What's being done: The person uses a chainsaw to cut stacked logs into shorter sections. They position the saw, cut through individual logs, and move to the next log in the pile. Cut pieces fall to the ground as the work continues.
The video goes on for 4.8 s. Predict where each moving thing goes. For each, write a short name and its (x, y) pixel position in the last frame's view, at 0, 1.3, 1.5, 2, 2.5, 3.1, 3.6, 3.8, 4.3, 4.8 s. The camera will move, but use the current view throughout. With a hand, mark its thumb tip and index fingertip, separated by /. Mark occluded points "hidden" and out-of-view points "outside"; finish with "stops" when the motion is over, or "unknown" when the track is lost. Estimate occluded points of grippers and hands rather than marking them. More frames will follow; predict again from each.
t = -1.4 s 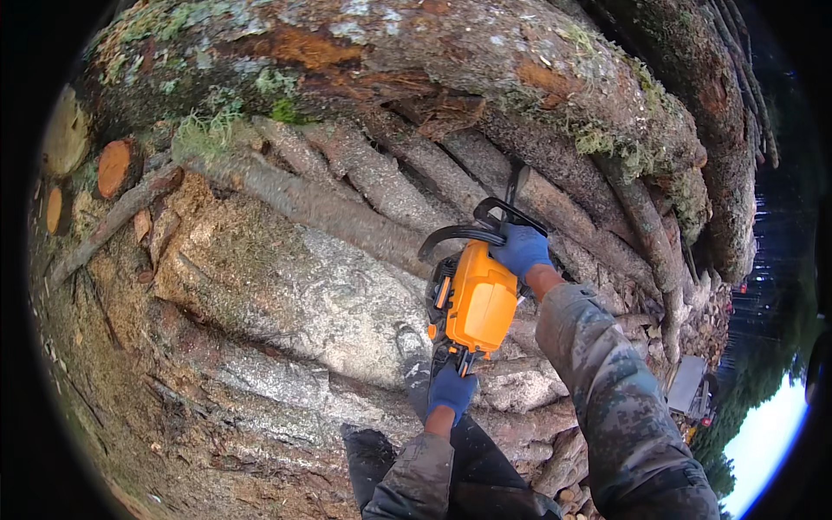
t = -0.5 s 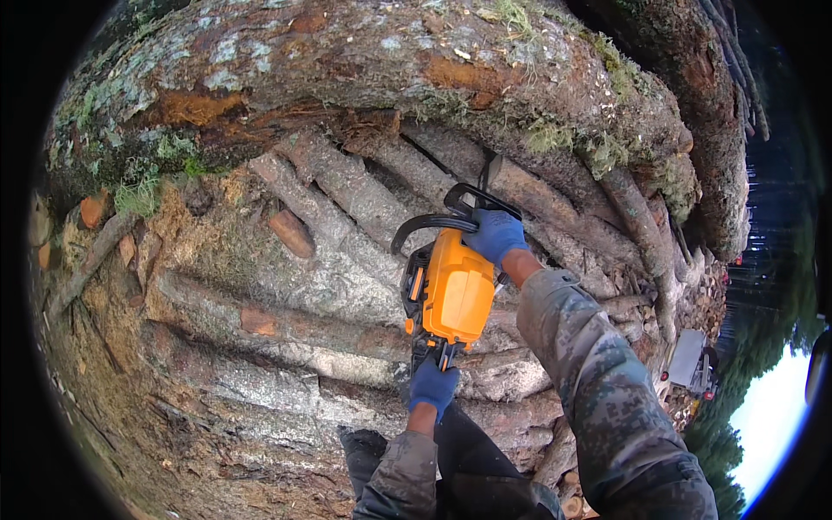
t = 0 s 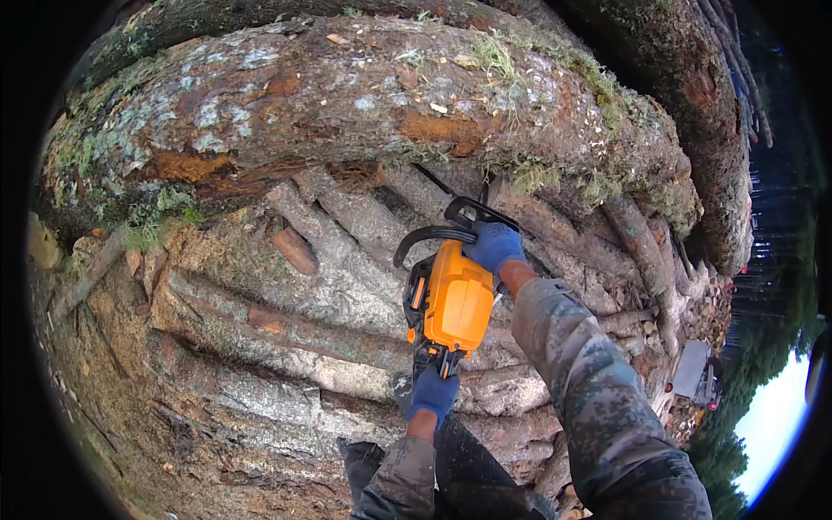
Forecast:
orange chainsaw: (454, 296) (440, 304) (447, 299) (457, 289) (447, 300) (446, 307) (367, 427) (321, 479) outside outside
left hand: (456, 376)/(441, 371) (435, 373)/(426, 362) (443, 375)/(433, 368) (457, 369)/(442, 358) (445, 376)/(432, 366) (441, 390)/(431, 379) (351, 482)/(343, 469) (303, 512)/(295, 495) outside outside
right hand: (461, 245)/(471, 234) (451, 268)/(461, 256) (458, 253)/(467, 244) (465, 238)/(474, 231) (458, 255)/(466, 245) (455, 262)/(463, 253) (392, 410)/(399, 390) (341, 488)/(348, 466) outside outside

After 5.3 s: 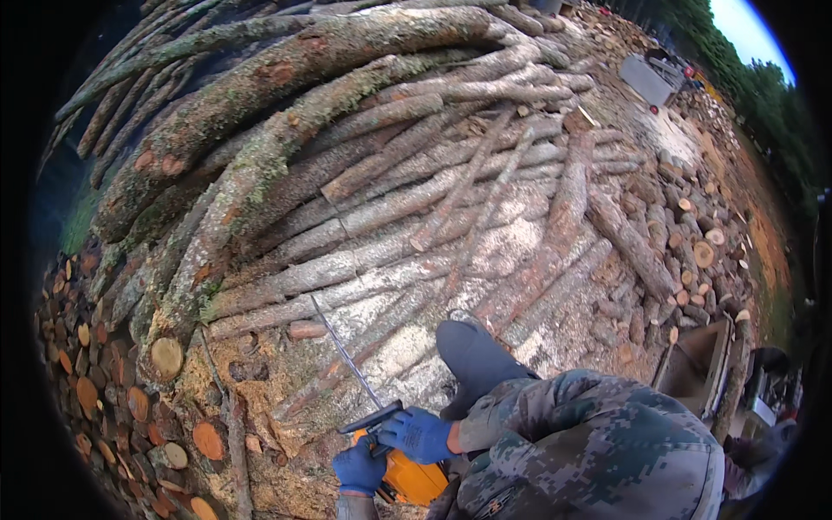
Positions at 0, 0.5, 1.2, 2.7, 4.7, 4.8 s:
orange chainsaw: (406, 465) (403, 389) (479, 304) (510, 198) (466, 121) (468, 120)
left hand: (386, 449)/(376, 444) (385, 378)/(380, 373) (475, 285)/(472, 281) (526, 158)/(513, 162) (469, 74)/(447, 94) (468, 74)/(446, 93)
right hand: (408, 452)/(384, 437) (443, 449)/(447, 422) (473, 361)/(473, 345) (523, 256)/(524, 257) (498, 167)/(494, 157) (498, 166)/(494, 156)

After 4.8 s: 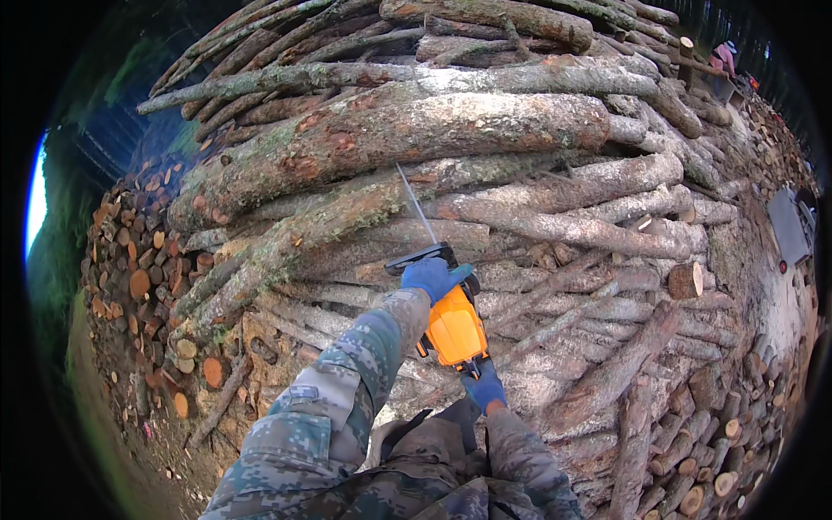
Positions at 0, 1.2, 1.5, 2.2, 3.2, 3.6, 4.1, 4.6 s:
orange chainsaw: (451, 318) (433, 313) (440, 311) (446, 311) (449, 314) (452, 321) (454, 318) (443, 298)
left hand: (468, 270)/(441, 277) (451, 262)/(426, 265) (459, 259)/(431, 266) (468, 257)/(439, 263) (468, 258)/(438, 267) (472, 272)/(446, 281) (470, 272)/(445, 278) (460, 244)/(430, 249)
right hand: (461, 378)/(476, 357) (447, 372)/(459, 365) (447, 369)/(458, 364) (458, 370)/(468, 354) (458, 371)/(469, 356) (462, 371)/(470, 361) (462, 370)/(470, 358) (457, 359)/(468, 340)

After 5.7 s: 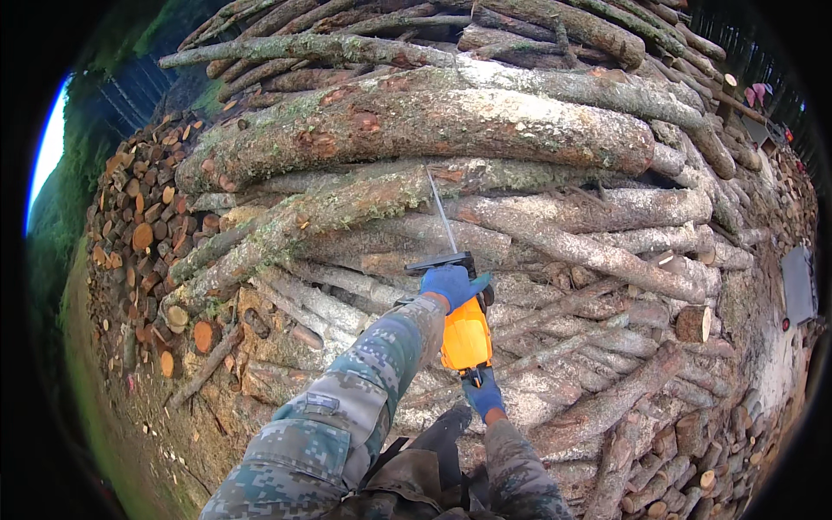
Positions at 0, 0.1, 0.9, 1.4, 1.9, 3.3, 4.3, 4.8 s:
orange chainsaw: (463, 328) (464, 330) (459, 327) (460, 323) (461, 334) (511, 507) (478, 501) (368, 333)
left hand: (490, 278)/(460, 286) (489, 282)/(460, 289) (485, 282)/(457, 282) (489, 270)/(455, 270) (490, 282)/(459, 289) (531, 501)/(514, 491) (492, 514)/(484, 497) (361, 321)/(357, 303)
right hand: (464, 383)/(475, 369) (463, 383)/(473, 370) (459, 387)/(467, 377) (462, 387)/(478, 368) (461, 388)/(471, 375) outside outside/(499, 510) (365, 390)/(378, 384)

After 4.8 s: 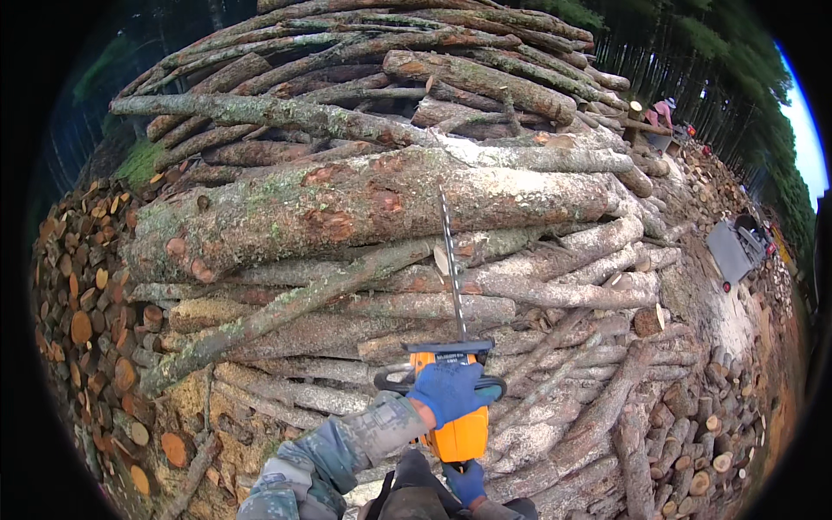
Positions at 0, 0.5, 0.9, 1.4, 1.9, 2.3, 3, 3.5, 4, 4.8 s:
orange chainsaw: (455, 409) (386, 290) (383, 262) (393, 261) (384, 273) (387, 278) (382, 259) (377, 247) (382, 258) (371, 261)
left hand: (498, 395)/(474, 382) (419, 251)/(392, 247) (412, 215)/(384, 216) (421, 212)/(392, 215) (415, 222)/(388, 229) (414, 231)/(389, 238) (412, 204)/(387, 208) (407, 191)/(380, 199) (412, 204)/(387, 210) (403, 213)/(390, 226)
right hand: (443, 464)/(451, 454) (382, 349)/(390, 343) (378, 321)/(385, 320) (378, 319)/(383, 315) (382, 324)/(388, 320) (383, 327)/(391, 326) (374, 322)/(382, 319) (373, 310)/(386, 306) (377, 317)/(385, 315) (369, 319)/(377, 314)

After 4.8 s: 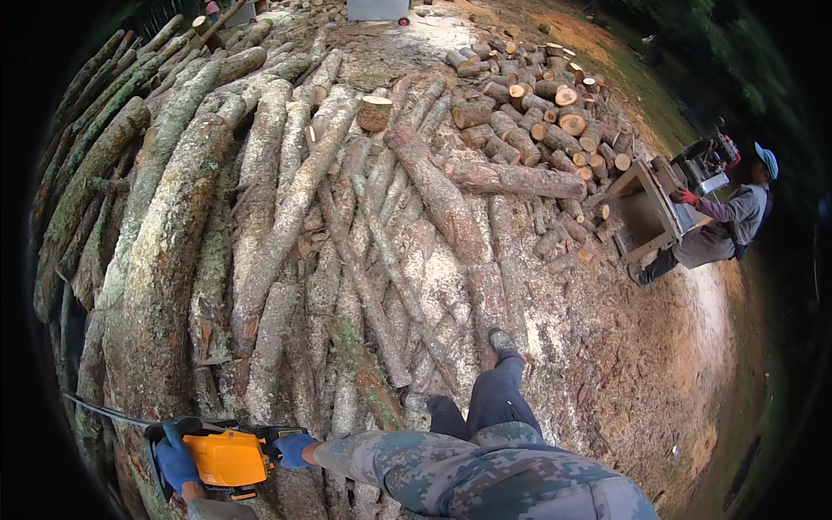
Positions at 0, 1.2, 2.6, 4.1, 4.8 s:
orange chainsaw: (221, 458) (216, 450) (219, 443) (252, 432) (215, 456)
left hand: (166, 420)/(182, 430) (159, 419)/(174, 429) (155, 414)/(167, 435) (194, 412)/(200, 426) (152, 419)/(164, 440)
right hand: (283, 463)/(278, 450) (284, 462)/(280, 452) (289, 455)/(285, 442) (299, 441)/(296, 428) (286, 464)/(284, 446)

